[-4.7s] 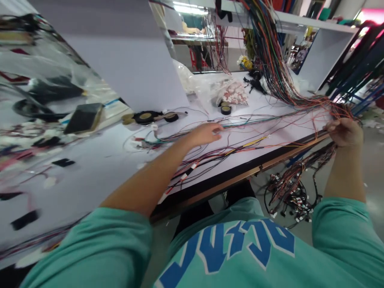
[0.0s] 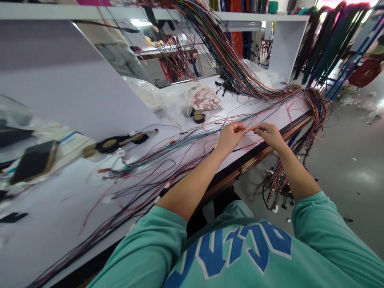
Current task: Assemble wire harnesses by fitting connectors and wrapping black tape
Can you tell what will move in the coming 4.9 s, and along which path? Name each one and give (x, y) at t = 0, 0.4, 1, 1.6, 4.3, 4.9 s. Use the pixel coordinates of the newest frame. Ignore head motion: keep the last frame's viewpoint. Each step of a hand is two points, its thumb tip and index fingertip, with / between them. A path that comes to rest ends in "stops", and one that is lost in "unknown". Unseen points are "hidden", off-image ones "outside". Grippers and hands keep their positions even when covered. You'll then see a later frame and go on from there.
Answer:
black connector with wires: hidden hidden hidden hidden outside (41, 265)
thin orange-red wire: (249, 130) (244, 126) (241, 123) (228, 125) outside outside
left hand: (242, 132)/(245, 130) (241, 127)/(243, 125) (237, 129)/(241, 128) (220, 126)/(213, 131) outside unknown
right hand: (253, 132)/(250, 132) (249, 133)/(246, 130) (245, 125)/(249, 126) (239, 129)/(238, 127) outside outside

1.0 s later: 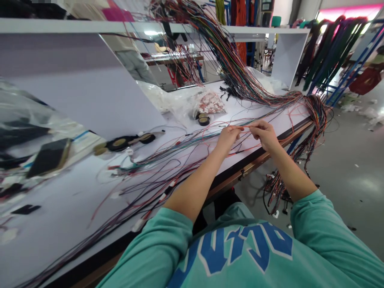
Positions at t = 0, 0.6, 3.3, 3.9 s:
black connector with wires: hidden hidden outside (53, 255)
thin orange-red wire: (245, 126) (232, 128) (6, 269) outside
left hand: (240, 132)/(244, 131) (224, 129)/(217, 134) outside outside
right hand: (248, 128)/(251, 129) (242, 132)/(242, 130) outside outside

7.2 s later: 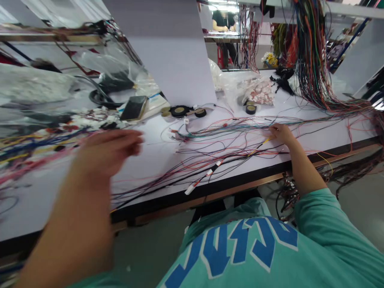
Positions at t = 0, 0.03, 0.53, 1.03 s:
left hand: (134, 137)/(136, 133) (158, 136)/(162, 132) (251, 115)/(254, 120) (244, 104)/(243, 115)
right hand: (270, 130)/(269, 134) (270, 129)/(269, 133) (275, 139)/(268, 134) (276, 139)/(270, 139)

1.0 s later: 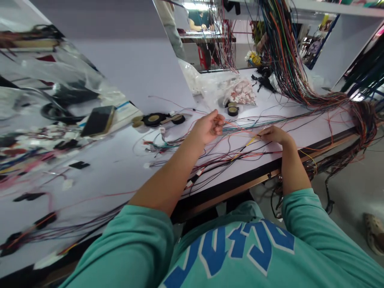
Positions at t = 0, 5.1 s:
left hand: (221, 107)/(220, 118) (165, 138)/(168, 135)

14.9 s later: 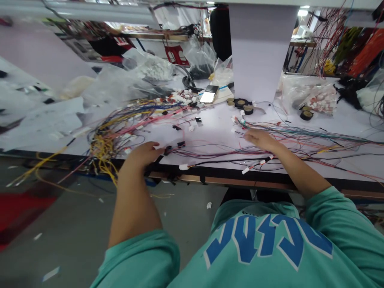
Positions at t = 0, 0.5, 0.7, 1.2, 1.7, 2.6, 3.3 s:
black connector with wires: (154, 138) (170, 150) stops
white connector with wires: (242, 114) (242, 114) (241, 116) (250, 103) (273, 125) (254, 153) (244, 133)
right hand: (246, 139)/(245, 142) (260, 131)/(259, 130) (263, 126)/(260, 127) (273, 119)/(267, 117) (276, 131)/(269, 130) (277, 135)/(272, 128) (293, 118)/(292, 117)

